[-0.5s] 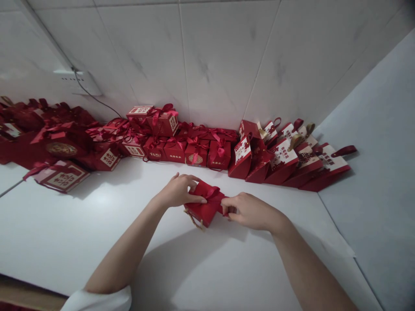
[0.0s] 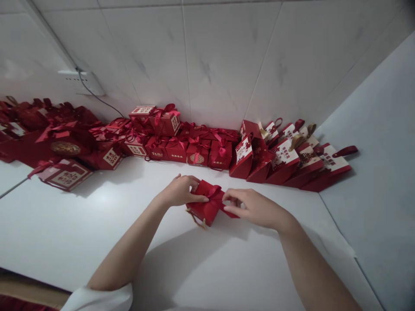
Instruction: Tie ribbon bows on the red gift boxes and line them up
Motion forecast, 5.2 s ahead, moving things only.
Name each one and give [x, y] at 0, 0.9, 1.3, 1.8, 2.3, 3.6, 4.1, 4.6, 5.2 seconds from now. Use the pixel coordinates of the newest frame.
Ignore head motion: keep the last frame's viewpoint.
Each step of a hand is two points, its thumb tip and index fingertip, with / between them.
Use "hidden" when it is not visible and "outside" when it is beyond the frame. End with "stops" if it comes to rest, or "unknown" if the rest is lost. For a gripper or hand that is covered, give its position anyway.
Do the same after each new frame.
red gift box with ribbon bow and gold rope handle: [206, 203] [207, 203] [207, 203] [206, 205] [206, 205] [211, 213] stops
left hand: [210, 199]/[190, 197] [208, 198]/[190, 194] [206, 193]/[206, 188] [210, 202]/[208, 199] [211, 203]/[210, 201] [212, 211]/[212, 210] [197, 207]/[200, 199] [199, 200]/[196, 205] [198, 206]/[194, 213]
right hand: [227, 206]/[226, 206] [225, 222]/[236, 227] [225, 187]/[227, 192] [219, 203]/[222, 206] [217, 203]/[220, 204] [225, 190]/[222, 189] [226, 201]/[224, 201] [223, 212]/[225, 215] [222, 212]/[223, 217]

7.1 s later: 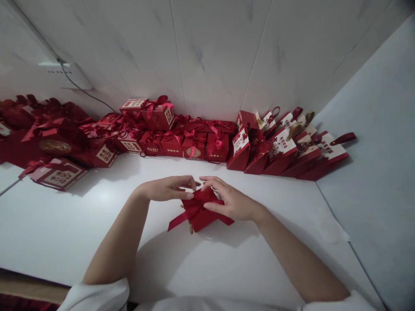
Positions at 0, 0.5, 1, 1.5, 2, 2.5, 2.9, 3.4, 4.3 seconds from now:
red gift box with ribbon bow and gold rope handle: [202, 209] [203, 208] [203, 208] [205, 192] [206, 190] [206, 190] [204, 190] [203, 192] [204, 200]
left hand: [195, 195]/[198, 195] [206, 206]/[209, 183] [197, 197]/[201, 190] [206, 190]/[206, 169] [207, 186]/[209, 167] [207, 187]/[209, 167] [205, 186]/[207, 167] [193, 189]/[176, 191] [196, 195]/[190, 191]
right hand: [207, 205]/[203, 195] [220, 213]/[221, 210] [217, 188]/[212, 183] [194, 210]/[183, 204] [197, 205]/[193, 204] [196, 207]/[192, 207] [190, 221]/[191, 211] [227, 165]/[224, 182] [214, 189]/[218, 189]

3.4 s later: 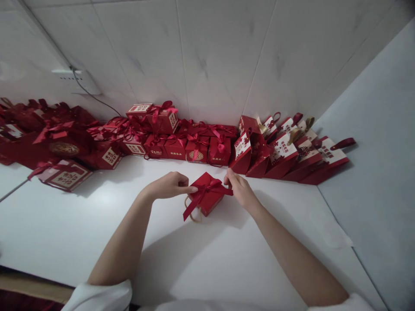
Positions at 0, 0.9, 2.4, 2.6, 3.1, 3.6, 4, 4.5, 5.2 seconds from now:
red gift box with ribbon bow and gold rope handle: [206, 194] [208, 202] [206, 199] [206, 199] [208, 199] [211, 195] [209, 189] [208, 187] [201, 202]
left hand: [196, 191]/[179, 193] [199, 196]/[194, 193] [195, 188]/[186, 193] [198, 192]/[190, 195] [200, 186]/[194, 192] [201, 187]/[191, 194] [199, 187]/[193, 193] [196, 186]/[188, 192] [186, 195]/[181, 200]
right hand: [230, 168]/[227, 184] [217, 191]/[221, 192] [221, 187]/[222, 183] [223, 181]/[227, 189] [223, 190]/[227, 193] [225, 185]/[230, 186] [200, 219]/[201, 218] [198, 212]/[188, 202] [216, 220]/[207, 227]

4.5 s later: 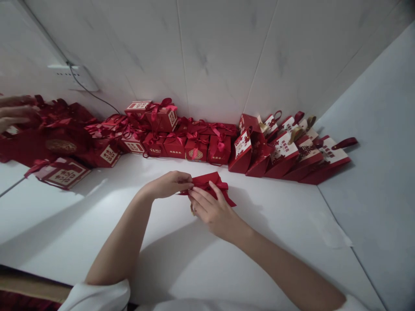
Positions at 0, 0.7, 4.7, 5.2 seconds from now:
red gift box with ribbon bow and gold rope handle: [207, 186] [200, 201] [211, 176] [211, 176]
left hand: [195, 185]/[187, 191] [185, 194]/[180, 199] [194, 180]/[198, 163] [194, 178]/[198, 163]
right hand: [197, 211]/[187, 201] [215, 220]/[206, 226] [225, 183]/[221, 170] [223, 185]/[221, 170]

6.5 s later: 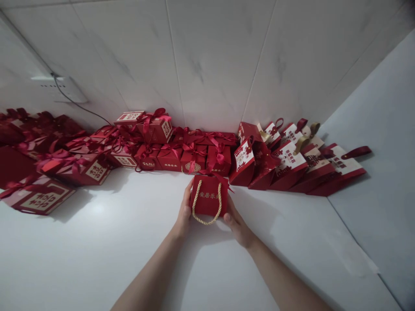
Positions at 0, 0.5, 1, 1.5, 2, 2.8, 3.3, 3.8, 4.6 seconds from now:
left hand: [186, 204]/[195, 182] [187, 199]/[200, 183] [199, 202]/[192, 182] [193, 199]/[201, 187] [193, 197]/[206, 195] stops
right hand: [226, 213]/[219, 188] [224, 214]/[218, 188] [233, 196]/[222, 185] [228, 205]/[225, 182] [228, 209]/[226, 180] [227, 210]/[227, 184] stops

